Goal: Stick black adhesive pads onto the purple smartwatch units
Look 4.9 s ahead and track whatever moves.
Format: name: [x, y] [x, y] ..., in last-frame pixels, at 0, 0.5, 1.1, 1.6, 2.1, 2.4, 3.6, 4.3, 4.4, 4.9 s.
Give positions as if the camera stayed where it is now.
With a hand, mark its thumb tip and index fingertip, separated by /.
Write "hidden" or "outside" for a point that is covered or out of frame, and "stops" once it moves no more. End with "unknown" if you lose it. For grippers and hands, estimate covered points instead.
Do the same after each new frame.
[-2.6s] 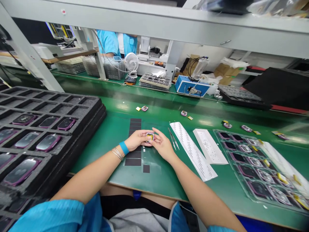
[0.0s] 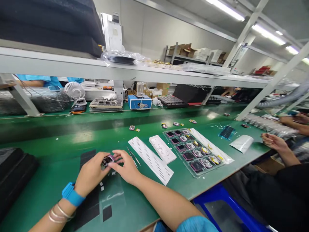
purple smartwatch unit: [108, 160] [99, 180] [94, 173] [98, 175] [105, 171] [105, 167] [99, 173] [104, 172] [102, 171] [100, 175]
left hand: [110, 162]/[110, 156] [102, 177]/[110, 167] [100, 176]/[103, 162] [104, 177]/[104, 162] [105, 175]/[103, 161] [105, 175]/[104, 162] [102, 180]/[104, 166] [107, 179]/[108, 166] [105, 176]/[106, 164] [102, 176]/[107, 166]
right hand: [111, 164]/[112, 153] [105, 174]/[104, 170] [106, 173]/[104, 172] [104, 175]/[105, 172] [102, 174]/[105, 171] [104, 175]/[105, 173] [109, 173]/[108, 174] [112, 173]/[110, 173] [110, 176]/[111, 168] [114, 172]/[116, 166]

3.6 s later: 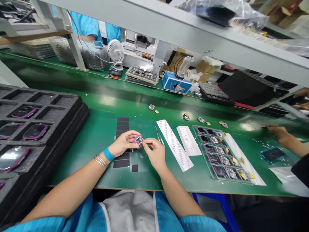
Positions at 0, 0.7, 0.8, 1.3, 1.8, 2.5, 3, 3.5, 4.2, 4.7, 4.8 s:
purple smartwatch unit: [139, 140] [140, 140] [140, 139] [138, 141] [138, 148] [137, 149] [131, 159] [131, 158] [133, 144] stops
small black adhesive pad: [137, 168] [137, 168] [137, 168] [137, 168] [137, 168] [137, 168] [137, 168] [137, 168] [138, 141] stops
left hand: [139, 146]/[140, 135] [142, 147]/[142, 136] [141, 144]/[141, 134] [138, 142]/[140, 136] [143, 149]/[143, 145] [142, 148]/[142, 146] [137, 159]/[139, 159] [136, 158]/[139, 158] [140, 142]/[137, 141] stops
right hand: [144, 142]/[142, 143] [145, 143]/[143, 143] [143, 145]/[143, 138] [147, 143]/[148, 139] [144, 145]/[142, 142] [146, 143]/[145, 138] [138, 165]/[135, 165] [138, 168]/[136, 168] [136, 144]/[140, 143] [136, 145]/[139, 145] [137, 145]/[138, 145]

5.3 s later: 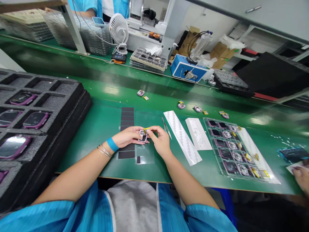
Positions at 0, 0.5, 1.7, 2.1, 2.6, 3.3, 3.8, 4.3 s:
purple smartwatch unit: [143, 136] [142, 132] [48, 96] [51, 100] stops
purple smartwatch unit: [141, 93] [141, 93] [141, 93] [141, 93] [147, 87] [161, 116] [146, 132] [148, 132]
left hand: [146, 138]/[147, 133] [142, 131]/[146, 127] [59, 100]/[52, 94] [122, 85]/[117, 81] [141, 93]/[137, 92] [141, 113]/[141, 105] [144, 137]/[147, 121] [144, 138]/[147, 121]
right hand: [148, 130]/[148, 131] [144, 136]/[140, 135] [153, 131]/[152, 126] [155, 129]/[154, 124] [154, 127]/[150, 125] [158, 124]/[156, 122] [150, 135]/[149, 134] [146, 135]/[146, 135]

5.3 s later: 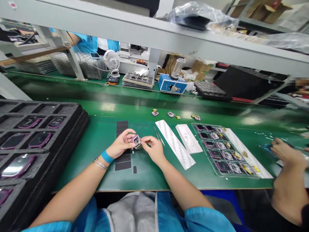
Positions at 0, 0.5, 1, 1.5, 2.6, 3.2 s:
purple smartwatch unit: [136, 140] [137, 141] [137, 141] [136, 138] [139, 150] [132, 147]
left hand: [136, 145]/[134, 134] [137, 147]/[135, 135] [137, 148]/[135, 134] [136, 141]/[133, 131] [139, 148]/[141, 142] [138, 146]/[139, 144]

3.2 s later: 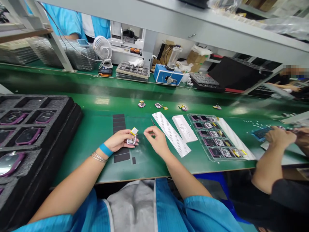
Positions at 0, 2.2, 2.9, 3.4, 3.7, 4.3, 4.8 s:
small black adhesive pad: [134, 160] [140, 127] [135, 130] [133, 128] hidden hidden hidden
left hand: [137, 138]/[137, 136] [137, 133]/[135, 131] [137, 133]/[134, 132] [136, 133]/[134, 131] [137, 134]/[135, 133] [135, 134]/[135, 130] [136, 134]/[137, 128]
right hand: [143, 136]/[142, 134] [141, 126]/[142, 126] [134, 137]/[136, 135] [134, 136]/[136, 127] [136, 130]/[136, 129] [133, 134]/[131, 135] [133, 137]/[134, 125]

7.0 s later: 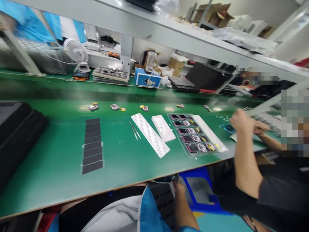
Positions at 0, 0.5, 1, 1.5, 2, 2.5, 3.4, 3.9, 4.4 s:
purple smartwatch unit: [93, 107] [93, 107] [86, 102] [66, 117] [84, 125] [90, 128] [79, 119] [75, 118] [78, 124]
purple smartwatch unit: [114, 107] [114, 107] [114, 107] [114, 107] [114, 107] [114, 107] [97, 104] [126, 99] hidden
strip of black adhesive pads: [93, 144] [93, 144] [93, 144] [106, 150] [111, 153] stops

